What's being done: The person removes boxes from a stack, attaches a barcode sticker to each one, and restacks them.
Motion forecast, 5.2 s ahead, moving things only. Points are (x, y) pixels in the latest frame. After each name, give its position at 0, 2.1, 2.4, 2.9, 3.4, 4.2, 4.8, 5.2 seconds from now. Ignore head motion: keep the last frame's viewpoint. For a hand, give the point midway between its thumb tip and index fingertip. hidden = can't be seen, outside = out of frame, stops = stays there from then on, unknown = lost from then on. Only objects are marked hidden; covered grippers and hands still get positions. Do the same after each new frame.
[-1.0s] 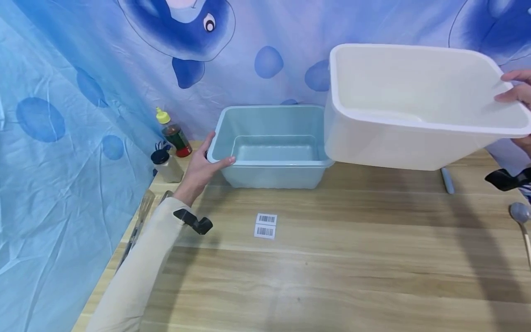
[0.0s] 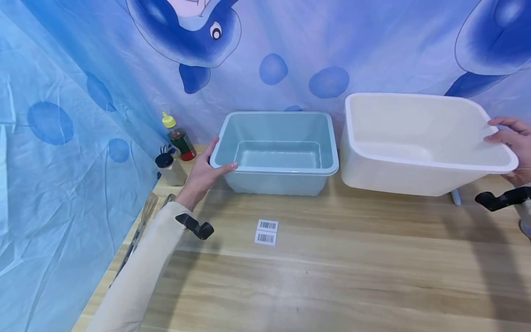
white plastic box: (421, 144) (407, 158) stops
white barcode sticker: (268, 225) (268, 225) (268, 225) (268, 225) (277, 225) (291, 215) (292, 220) (293, 227)
white barcode sticker: (265, 238) (265, 238) (265, 238) (265, 238) (277, 238) (290, 231) (299, 236) (294, 240)
light blue sticker backing sheet: (266, 232) (266, 232) (266, 232) (266, 232) (277, 232) (290, 223) (297, 231) (294, 236)
left hand: (220, 148) (230, 211) (249, 224) (255, 228) (262, 229) (278, 217) (286, 218) (285, 223)

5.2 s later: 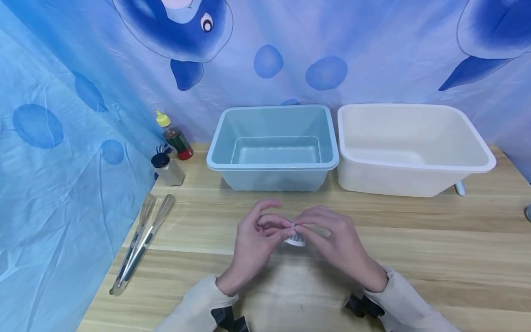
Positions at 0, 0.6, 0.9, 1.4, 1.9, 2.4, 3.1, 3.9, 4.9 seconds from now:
white barcode sticker: (294, 225) (297, 222) (299, 223) (306, 221) (310, 221) (309, 221) (305, 216) (298, 219) (289, 214)
white barcode sticker: (295, 239) (297, 241) (295, 244) (291, 248) (290, 254) stops
light blue sticker backing sheet: (295, 234) (297, 235) (297, 237) (291, 239) (290, 246) stops
left hand: (285, 221) (289, 231) (287, 233) (279, 240) (281, 245) (284, 242) (298, 222) (291, 222) (274, 218)
right hand: (291, 230) (299, 224) (303, 222) (313, 217) (315, 215) (313, 216) (305, 221) (296, 229) (295, 214)

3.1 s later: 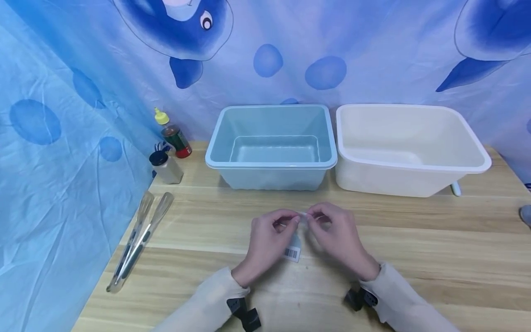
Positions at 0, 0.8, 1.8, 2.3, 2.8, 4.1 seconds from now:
white barcode sticker: (303, 215) (296, 217) (287, 212) (277, 198) (269, 187) (269, 179)
left hand: (296, 220) (289, 220) (272, 216) (263, 204) (257, 196) (258, 189)
right hand: (303, 219) (294, 227) (293, 213) (282, 202) (275, 196) (278, 190)

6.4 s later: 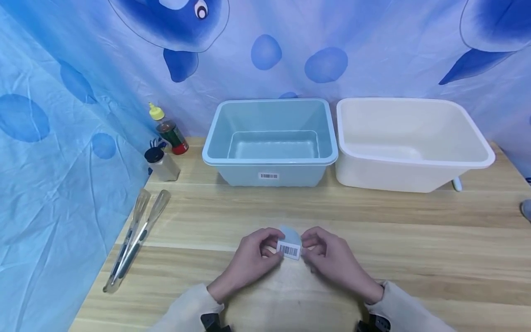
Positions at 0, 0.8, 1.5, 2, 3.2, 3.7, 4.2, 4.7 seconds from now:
white barcode sticker: (289, 250) (290, 247) (299, 241) (301, 243) (296, 259) (305, 257) (311, 242) (314, 247)
light blue sticker backing sheet: (290, 242) (293, 245) (304, 238) (305, 239) (298, 247) (289, 241) stops
left hand: (278, 249) (282, 245) (298, 241) (300, 243) (287, 237) (278, 237) (299, 240) (306, 246)
right hand: (297, 250) (293, 251) (298, 243) (300, 245) (300, 266) (306, 259) (314, 248) (315, 248)

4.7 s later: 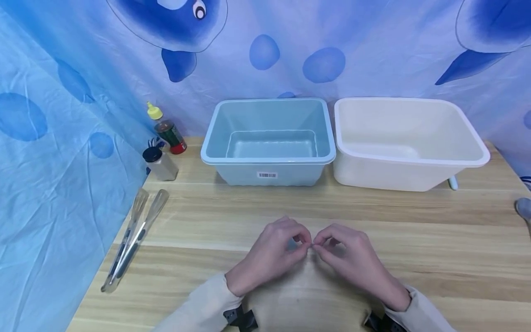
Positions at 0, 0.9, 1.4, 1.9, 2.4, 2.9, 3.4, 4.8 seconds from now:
white barcode sticker: (312, 245) (331, 221) (367, 208) (392, 187) (396, 178) stops
left hand: (305, 244) (316, 220) (352, 211) (378, 195) (382, 188) (382, 187) (378, 186) (386, 192)
right hand: (314, 246) (342, 225) (377, 216) (401, 194) (404, 184) (403, 179) (406, 178) (392, 183)

